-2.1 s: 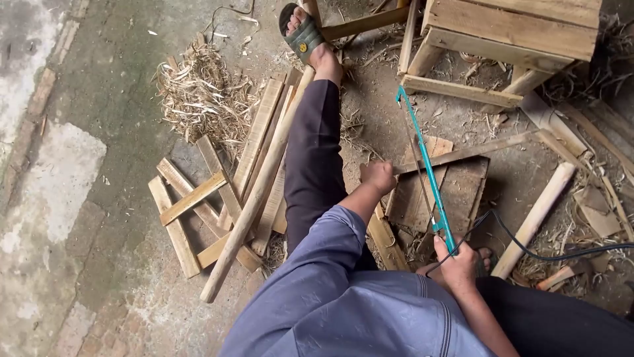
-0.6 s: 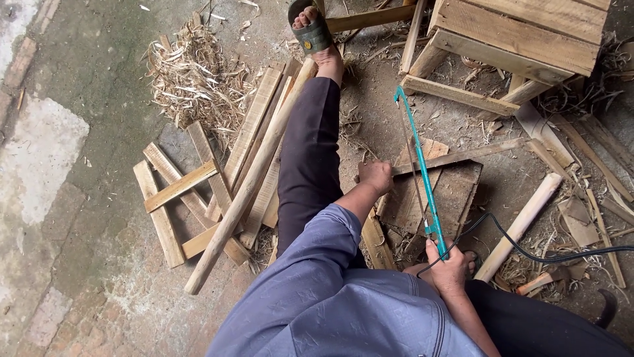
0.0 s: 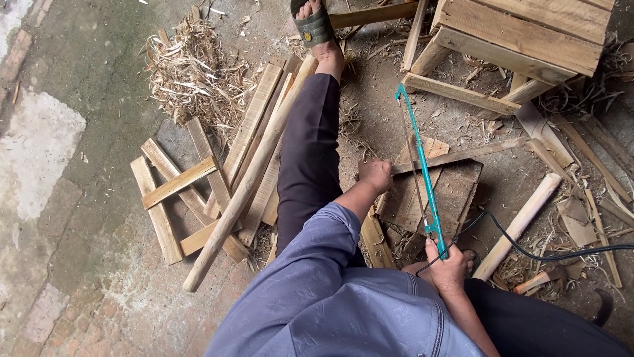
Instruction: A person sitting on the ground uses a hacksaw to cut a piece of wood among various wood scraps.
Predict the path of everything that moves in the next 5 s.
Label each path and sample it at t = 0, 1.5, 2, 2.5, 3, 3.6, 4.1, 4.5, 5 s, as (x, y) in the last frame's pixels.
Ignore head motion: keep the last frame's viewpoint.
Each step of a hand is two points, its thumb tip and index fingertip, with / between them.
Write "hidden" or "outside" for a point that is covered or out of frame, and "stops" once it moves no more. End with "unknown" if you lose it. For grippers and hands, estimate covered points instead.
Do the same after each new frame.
teal hacksaw: (422, 171) (420, 183) (419, 192) (414, 157) (420, 168) (412, 161) (411, 150) (419, 198) (422, 200)
thin dark wooden slat: (444, 159) (437, 169) (439, 168) (445, 167) (436, 166) stops
left hand: (385, 178)/(386, 174) (382, 175)/(378, 174) (382, 178)/(377, 175) (388, 179)/(387, 173) (377, 178)/(375, 175) stops
right hand: (429, 244)/(433, 248) (429, 257)/(432, 263) (426, 269)/(432, 273) (413, 226)/(417, 233) (420, 235)/(426, 242) (412, 226)/(416, 233) (412, 214)/(417, 224) (427, 265)/(434, 274) (428, 270)/(436, 278)

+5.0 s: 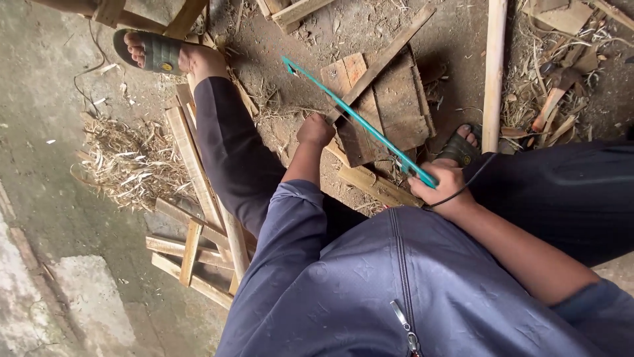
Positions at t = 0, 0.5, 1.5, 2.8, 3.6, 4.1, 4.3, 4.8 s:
teal hacksaw: (359, 122) (343, 105) (305, 85) (321, 93) (319, 85) (356, 131) (359, 127) (310, 80)
thin dark wooden slat: (371, 74) (369, 73) (372, 72) (367, 73) (376, 74) (359, 80) (366, 74) (365, 80)
right hand: (411, 178)/(423, 180) (390, 167)/(400, 168) (356, 138)/(369, 142) (375, 147)/(385, 152) (366, 139)/(375, 143) (410, 182)/(416, 181) (412, 183)/(419, 179) (355, 136)/(367, 138)

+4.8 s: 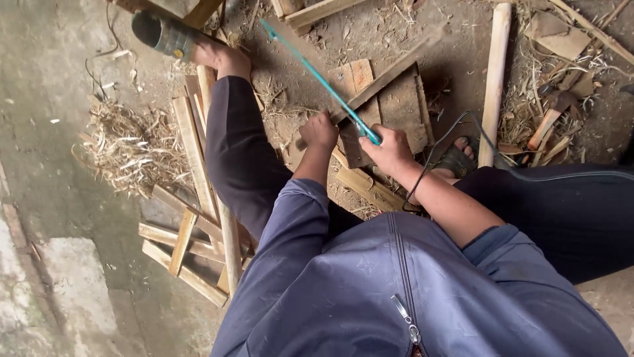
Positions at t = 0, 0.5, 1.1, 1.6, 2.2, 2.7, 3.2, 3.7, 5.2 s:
teal hacksaw: (321, 82) (329, 79) (331, 86) (332, 89) (332, 92) (337, 98) (315, 79) (316, 79) (344, 104)
thin dark wooden slat: (372, 88) (371, 86) (368, 78) (367, 78) (370, 76) (369, 79) (366, 79) (366, 78) (371, 70)
left hand: (330, 127)/(329, 121) (335, 123)/(331, 118) (328, 119)/(329, 115) (328, 120)/(326, 117) (328, 115)/(329, 115) (331, 118)/(330, 115) (326, 116)/(328, 116) stops
right hand: (360, 140)/(372, 143) (373, 140)/(385, 143) (376, 149)/(386, 150) (380, 153)/(387, 155) (378, 150)/(382, 154) (385, 159)/(390, 164) (359, 132)/(365, 136) (357, 131)/(365, 136) (397, 165)/(403, 167)

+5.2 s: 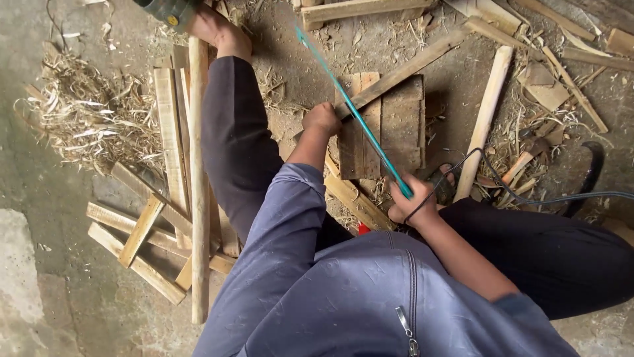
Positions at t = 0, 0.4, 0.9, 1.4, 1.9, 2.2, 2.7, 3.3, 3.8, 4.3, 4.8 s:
teal hacksaw: (354, 113) (324, 66) (339, 88) (366, 128) (338, 77) (360, 116) (365, 127) (359, 114) (345, 88) (323, 63) (346, 86)
right hand: (394, 185)/(399, 188) (364, 138)/(372, 141) (380, 160)/(386, 163) (401, 199)/(407, 200) (373, 156)/(380, 160) (397, 188)/(405, 195) (401, 201)/(408, 202) (396, 188)/(400, 197) (374, 165)/(379, 166) (362, 137)/(369, 139) (380, 154)/(389, 159)

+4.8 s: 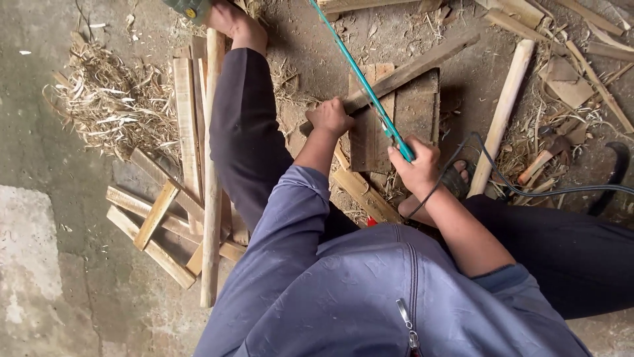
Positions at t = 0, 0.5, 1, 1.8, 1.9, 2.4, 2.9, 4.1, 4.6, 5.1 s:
teal hacksaw: (359, 77) (365, 87) (360, 91) (361, 94) (361, 92) (361, 97) (358, 100) (364, 87) (368, 94) (362, 97)
thin dark wooden slat: (389, 83) (389, 88) (386, 90) (386, 91) (387, 90) (388, 91) (388, 93) (389, 92) (392, 96) (390, 91)
left hand: (348, 117)/(341, 107) (344, 119)/(341, 113) (343, 118)/(344, 116) (346, 121)/(341, 116) (344, 121)/(338, 116) (345, 115)/(338, 113) (341, 113)/(339, 113) (340, 115)/(341, 116) stops
right hand: (390, 147)/(399, 153) (396, 165)/(403, 167) (392, 167)/(400, 170) (395, 168)/(401, 172) (392, 169)/(399, 173) (391, 171)/(398, 174) (390, 171)/(398, 174) (386, 149)/(393, 156) (395, 165)/(405, 169) (391, 167)/(401, 171)

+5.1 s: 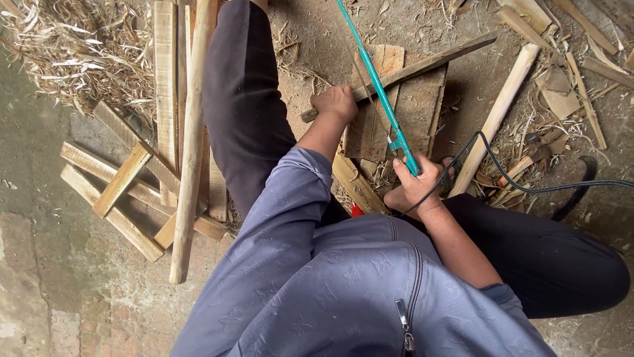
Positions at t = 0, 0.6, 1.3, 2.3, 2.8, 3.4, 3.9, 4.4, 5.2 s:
teal hacksaw: (374, 81) (377, 81) (395, 64) (391, 75) (412, 74) (420, 59) (417, 63) (396, 69) (400, 67)
thin dark wooden slat: (398, 77) (400, 77) (406, 58) (393, 72) (405, 70) (409, 48) (409, 75) (407, 59) (403, 54)
left hand: (344, 98)/(345, 99) (346, 99)/(346, 98) (358, 101)/(353, 94) (338, 131)/(338, 116) (352, 108)/(348, 91) (357, 106)/(348, 81) (355, 110)/(356, 98) (347, 104)/(344, 85) (350, 91)/(350, 84)
right hand: (394, 160)/(403, 165) (397, 159)/(404, 165) (416, 159)/(423, 164) (410, 145)/(418, 152) (417, 148)/(425, 159) (421, 147)/(425, 157) (420, 148)/(424, 157) (409, 151)/(416, 160) (410, 153)/(415, 160)

